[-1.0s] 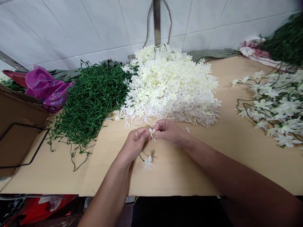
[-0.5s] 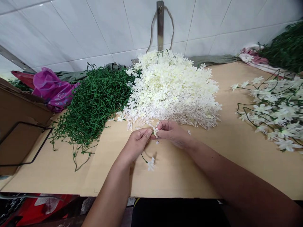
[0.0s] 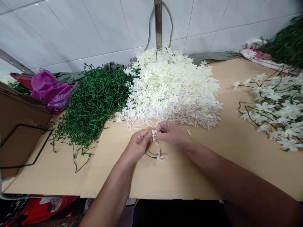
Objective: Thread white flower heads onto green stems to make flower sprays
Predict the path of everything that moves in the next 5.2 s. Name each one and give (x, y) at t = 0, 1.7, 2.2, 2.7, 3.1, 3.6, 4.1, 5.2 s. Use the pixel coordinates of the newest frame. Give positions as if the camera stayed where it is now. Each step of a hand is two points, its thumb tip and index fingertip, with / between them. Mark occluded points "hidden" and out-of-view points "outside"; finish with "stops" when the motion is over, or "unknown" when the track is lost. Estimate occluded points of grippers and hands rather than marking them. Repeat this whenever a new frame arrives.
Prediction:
white flower head: hidden hidden hidden hidden (168, 101) (164, 107) (179, 114) (180, 121)
right hand: (154, 137)/(157, 135) (192, 106)/(191, 108) (203, 100)/(199, 101) (197, 104)/(193, 105) (196, 104)/(194, 105) (191, 108)/(192, 109) (184, 115)/(186, 115) (184, 120)/(183, 118)

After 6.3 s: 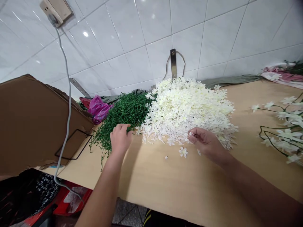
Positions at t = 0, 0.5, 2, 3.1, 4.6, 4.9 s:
white flower head: (190, 134) (187, 137) (180, 147) (179, 149) stops
right hand: (188, 137)/(192, 140) (186, 139)/(189, 142) (181, 147)/(185, 149) (179, 149)/(183, 149) (179, 152)/(182, 151) (179, 154)/(183, 153)

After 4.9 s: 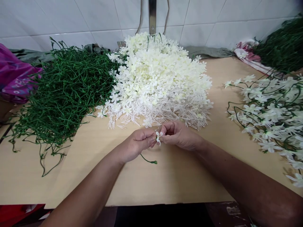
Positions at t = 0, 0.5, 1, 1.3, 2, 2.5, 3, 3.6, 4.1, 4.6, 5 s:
green forked stem: (144, 158) (146, 160) (146, 154) (145, 155) (150, 147) (149, 146) (149, 148) (130, 144) (104, 165) (116, 142) (116, 142)
white flower head: (159, 137) (158, 138) (158, 131) (157, 133) (155, 126) (153, 127) (152, 129) (142, 142) (108, 158) (131, 133) (131, 133)
left hand: (158, 139)/(154, 147) (159, 141)/(154, 149) (157, 133)/(156, 144) (157, 134)/(154, 145) (155, 130)/(150, 140) (156, 130)/(150, 140) (152, 133)/(153, 140) (114, 161)/(122, 154) (91, 159)/(98, 151) (114, 122)/(118, 121) (125, 110)/(125, 107)
right hand: (158, 141)/(163, 139) (158, 144)/(162, 142) (157, 133)/(161, 134) (157, 137)/(161, 136) (155, 133)/(158, 128) (155, 131)/(160, 132) (153, 133)/(158, 134) (145, 137)/(151, 143) (124, 126)/(123, 126) (151, 113)/(150, 111) (152, 114)/(151, 119)

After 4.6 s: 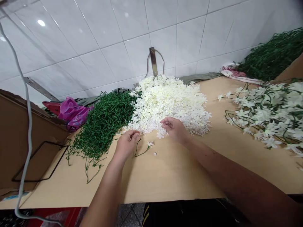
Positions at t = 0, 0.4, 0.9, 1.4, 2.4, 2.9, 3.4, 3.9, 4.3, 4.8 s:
left hand: (138, 134)/(140, 134) (144, 127)/(144, 125) (143, 126)/(143, 126) (152, 125)/(152, 124) (158, 127)/(155, 126) (159, 128)/(157, 127) (160, 129)/(158, 128) (160, 128)/(158, 127) stops

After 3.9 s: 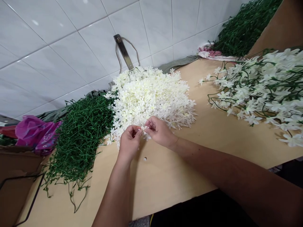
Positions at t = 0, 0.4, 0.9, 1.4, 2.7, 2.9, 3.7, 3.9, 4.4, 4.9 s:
green forked stem: (128, 161) (128, 161) (128, 161) (128, 161) (128, 161) (128, 161) (128, 161) (128, 161) (124, 149) (133, 162)
white flower head: (137, 147) (137, 147) (137, 147) (137, 147) (137, 147) (137, 147) (137, 147) (137, 147) (135, 164) (139, 159)
white flower head: (143, 130) (142, 130) (142, 130) (141, 130) (142, 131) (144, 128) (144, 130) (147, 129) (134, 159) (139, 143)
left hand: (143, 131)/(142, 129) (143, 130)/(140, 129) (142, 130)/(140, 129) (141, 130)/(139, 130) (145, 130)/(142, 129) (143, 129)/(142, 127) (134, 133)/(133, 133) (122, 143)/(121, 143) (122, 142)/(120, 141) (139, 146)/(137, 148)
right hand: (145, 130)/(146, 127) (146, 130)/(145, 128) (147, 127)/(146, 130) (146, 128)/(147, 131) (146, 129)/(145, 130) (147, 127)/(147, 129) (144, 130)/(146, 130) (144, 129)/(147, 129) (136, 165)/(138, 162) (137, 146)/(142, 144)

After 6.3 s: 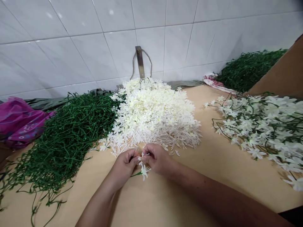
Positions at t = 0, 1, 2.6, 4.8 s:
green forked stem: (134, 175) (134, 178) (141, 171) hidden
white flower head: (144, 171) (144, 172) (151, 164) hidden
white flower head: (141, 160) (142, 155) (144, 153) (147, 148)
left hand: (144, 158)/(138, 164) (141, 154)/(143, 163) (148, 158)/(152, 161) unknown
right hand: (143, 160)/(146, 160) (142, 155)/(144, 156) (140, 159)/(145, 161) (148, 142)/(148, 148)

